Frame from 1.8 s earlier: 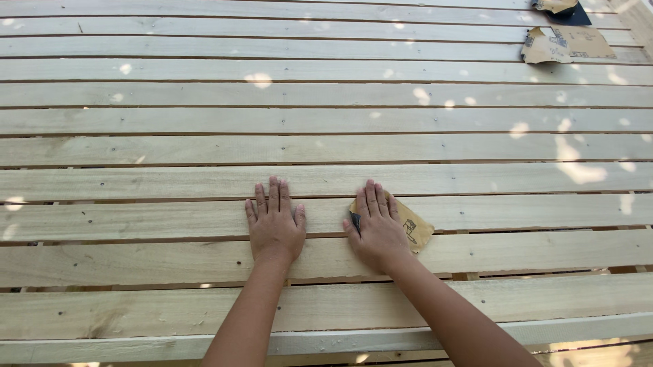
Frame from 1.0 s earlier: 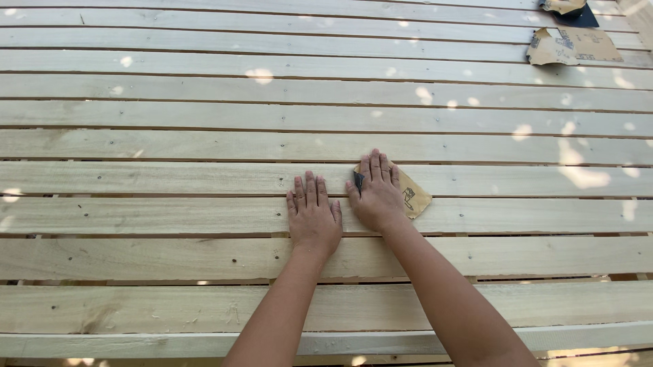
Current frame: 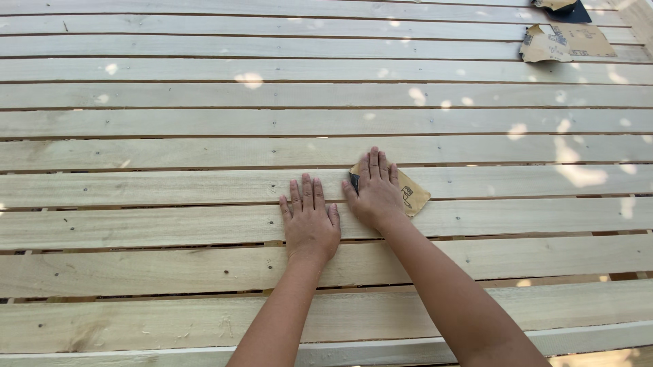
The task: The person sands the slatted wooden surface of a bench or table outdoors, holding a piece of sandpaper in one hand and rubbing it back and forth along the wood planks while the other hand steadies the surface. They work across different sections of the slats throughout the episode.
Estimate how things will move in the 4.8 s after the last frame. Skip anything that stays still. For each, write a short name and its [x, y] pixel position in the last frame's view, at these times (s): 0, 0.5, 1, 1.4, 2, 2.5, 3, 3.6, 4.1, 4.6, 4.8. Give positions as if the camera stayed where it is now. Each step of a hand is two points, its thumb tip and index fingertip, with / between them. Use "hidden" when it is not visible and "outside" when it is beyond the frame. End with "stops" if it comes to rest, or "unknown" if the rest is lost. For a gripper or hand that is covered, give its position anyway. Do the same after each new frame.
folded tan-backed sandpaper piece: [399, 189] [413, 245] [404, 214] [401, 205] [420, 207] [414, 193] [405, 176] [416, 193] [399, 141] [403, 147] [398, 132]
left hand: [333, 205]/[315, 178] [332, 206]/[314, 177] [332, 205]/[313, 178] [333, 206]/[314, 179] [332, 205]/[313, 178] [334, 205]/[315, 177] [351, 163]/[338, 140] [344, 161]/[329, 139] [346, 159]/[335, 135] [343, 149]/[329, 126] [341, 149]/[327, 128]
right hand: [345, 181]/[367, 153] [356, 246]/[373, 208] [348, 214]/[366, 179] [347, 192]/[363, 161] [370, 192]/[384, 160] [362, 189]/[371, 164] [357, 176]/[369, 148] [376, 203]/[378, 174] [350, 140]/[358, 116] [355, 155]/[365, 128] [346, 130]/[361, 105]

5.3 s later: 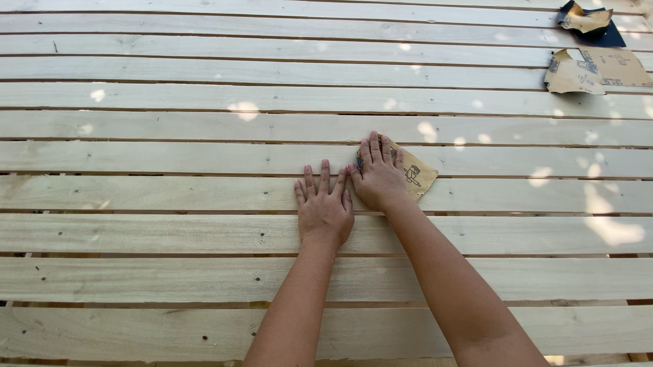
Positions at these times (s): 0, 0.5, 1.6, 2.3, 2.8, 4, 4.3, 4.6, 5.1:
folded tan-backed sandpaper piece: [405, 170] [406, 173] [410, 202] [422, 204] [435, 213] [529, 194] [468, 181] [457, 209] [466, 225]
right hand: [350, 167]/[365, 139] [351, 171]/[368, 141] [354, 201]/[367, 169] [367, 203]/[379, 170] [378, 211]/[392, 178] [473, 165]/[495, 133] [414, 166]/[424, 143] [402, 188]/[425, 161] [410, 195]/[434, 170]

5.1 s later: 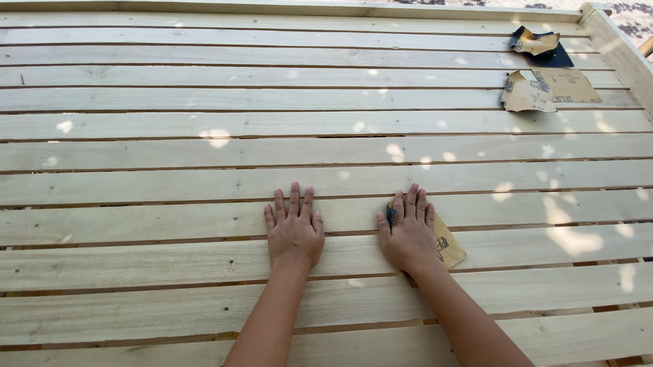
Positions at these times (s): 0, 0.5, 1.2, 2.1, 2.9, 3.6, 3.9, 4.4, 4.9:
folded tan-backed sandpaper piece: [434, 240] [423, 229] [417, 199] [419, 197] [417, 232] [416, 218] [412, 191] [411, 195] [423, 258]
right hand: [379, 212]/[402, 187] [372, 200]/[398, 177] [371, 169]/[394, 149] [380, 172]/[396, 156] [370, 205]/[387, 182] [379, 195]/[393, 167] [375, 166]/[395, 144] [368, 167]/[385, 147] [369, 233]/[394, 205]

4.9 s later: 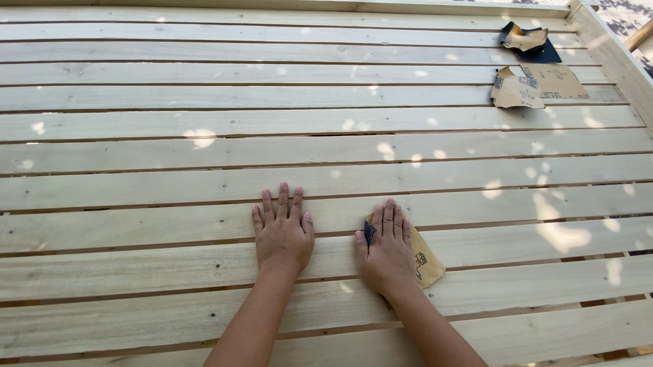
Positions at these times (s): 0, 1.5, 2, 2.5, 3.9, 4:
folded tan-backed sandpaper piece: [412, 255] [414, 257] [383, 162] [405, 252] [384, 200] [392, 227]
right hand: [358, 231]/[384, 203] [356, 244]/[374, 210] [333, 143]/[352, 119] [348, 242]/[367, 207] [333, 195]/[352, 165] [337, 224]/[354, 189]

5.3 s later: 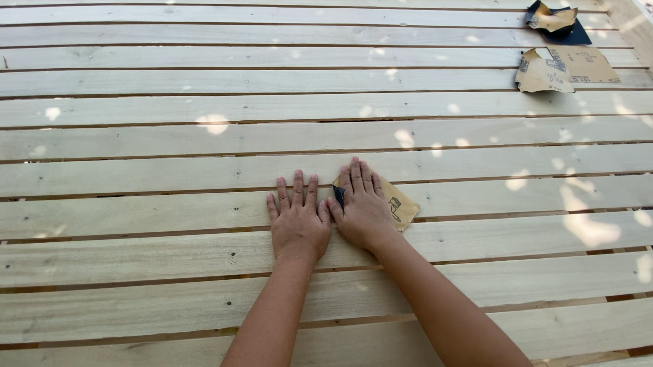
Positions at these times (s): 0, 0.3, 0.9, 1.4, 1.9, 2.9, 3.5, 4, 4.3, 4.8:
folded tan-backed sandpaper piece: [388, 202] [396, 173] [466, 193] [481, 200] [402, 166] [378, 169] [371, 160] [398, 172] [390, 200] [364, 189]
left hand: [323, 202]/[313, 176] [322, 202]/[312, 174] [321, 202]/[311, 174] [318, 204]/[305, 175] [294, 197]/[275, 170] stops
right hand: [332, 197]/[348, 165] [344, 159]/[367, 133] [424, 159]/[451, 142] [434, 161]/[466, 146] [352, 149]/[377, 126] [322, 161]/[341, 132] [317, 151]/[337, 124] [345, 158]/[366, 132] [335, 190]/[355, 158] [308, 183]/[328, 150]

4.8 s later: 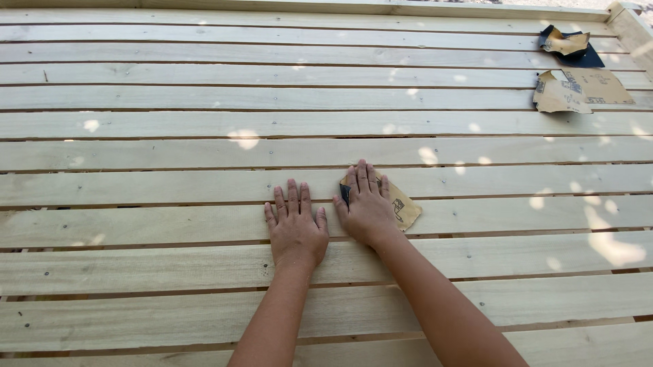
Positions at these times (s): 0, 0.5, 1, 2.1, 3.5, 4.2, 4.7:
folded tan-backed sandpaper piece: [390, 202] [377, 188] [369, 177] [364, 180] [409, 240] [411, 217] [442, 235]
right hand: [336, 196]/[354, 164] [323, 179]/[341, 150] [318, 173]/[337, 145] [311, 176]/[331, 147] [351, 236]/[370, 200] [356, 211]/[374, 180] [386, 227]/[403, 194]

